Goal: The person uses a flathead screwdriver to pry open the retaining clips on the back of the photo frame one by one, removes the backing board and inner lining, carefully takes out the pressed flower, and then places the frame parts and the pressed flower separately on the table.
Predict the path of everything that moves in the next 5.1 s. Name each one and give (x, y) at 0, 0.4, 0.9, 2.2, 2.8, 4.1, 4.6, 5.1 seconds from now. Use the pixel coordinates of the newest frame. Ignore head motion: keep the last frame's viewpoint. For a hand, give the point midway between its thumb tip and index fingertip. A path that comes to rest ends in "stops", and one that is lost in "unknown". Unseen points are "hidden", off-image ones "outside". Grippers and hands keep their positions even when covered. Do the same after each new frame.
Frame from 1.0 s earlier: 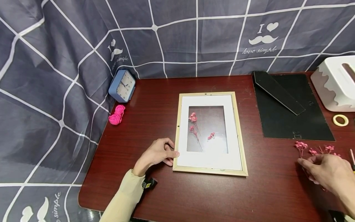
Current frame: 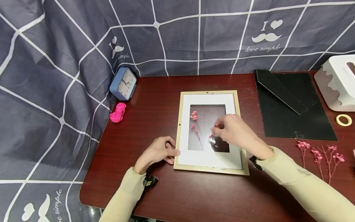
pink dried flower sprig with large blossom cluster: (195, 119) (195, 119) (195, 118) (201, 116) (224, 120) (289, 148) stops
right hand: (217, 131) (204, 128) (201, 127) (210, 126) (230, 133) (294, 160) (296, 160) (286, 152)

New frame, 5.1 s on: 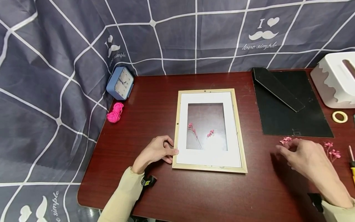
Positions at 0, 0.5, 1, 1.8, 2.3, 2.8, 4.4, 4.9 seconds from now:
thin pink dried flower sprig with small blossom: (194, 131) (194, 131) (194, 131) (193, 129) (192, 129) (192, 129) (227, 130) (253, 136)
right hand: (283, 150) (243, 139) (212, 135) (199, 138) (199, 138) (199, 139) (231, 142) (256, 150)

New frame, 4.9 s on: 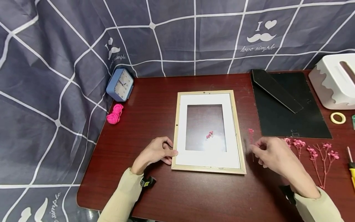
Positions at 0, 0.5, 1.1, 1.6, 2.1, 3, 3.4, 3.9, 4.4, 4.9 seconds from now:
thin pink dried flower sprig with small blossom: (252, 137) (272, 144) stops
right hand: (255, 151) (274, 156) (279, 158) (278, 158) (278, 158) (278, 157) (266, 153) (228, 144) (213, 145) (216, 141)

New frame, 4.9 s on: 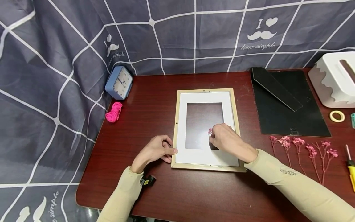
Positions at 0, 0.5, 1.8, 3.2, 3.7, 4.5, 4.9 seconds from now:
short pink dried flower sprig: (211, 132) (210, 132) (257, 140) (264, 142) stops
left hand: (177, 149) (177, 150) (177, 150) (177, 149) (177, 150) (190, 156) (192, 153)
right hand: (216, 139) (216, 139) (259, 149) (267, 150) (247, 154) (242, 155) (242, 152)

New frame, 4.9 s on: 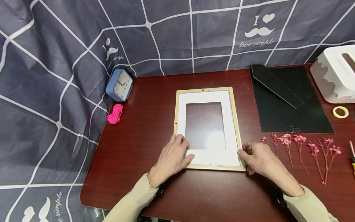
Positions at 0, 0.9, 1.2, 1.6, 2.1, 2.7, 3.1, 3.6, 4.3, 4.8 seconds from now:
white rectangular mat board: (207, 126) (206, 124) (205, 124) (203, 118) (157, 102) (146, 106) stops
left hand: (191, 153) (184, 134) (186, 149) (178, 154) (134, 137) (124, 130) (127, 128) (128, 129) (127, 131) (134, 131)

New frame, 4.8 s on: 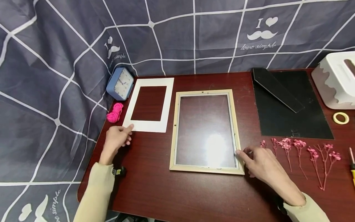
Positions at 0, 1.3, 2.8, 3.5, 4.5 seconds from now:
clear plastic sheet: (205, 130) (208, 136) (220, 138) (243, 109) (215, 97)
light wooden photo frame: (206, 131) (209, 137) (213, 143) (203, 161) (205, 168)
left hand: (134, 130) (180, 154) (186, 160) (174, 174) (171, 183)
right hand: (240, 155) (246, 164) (263, 173) (295, 120) (246, 73)

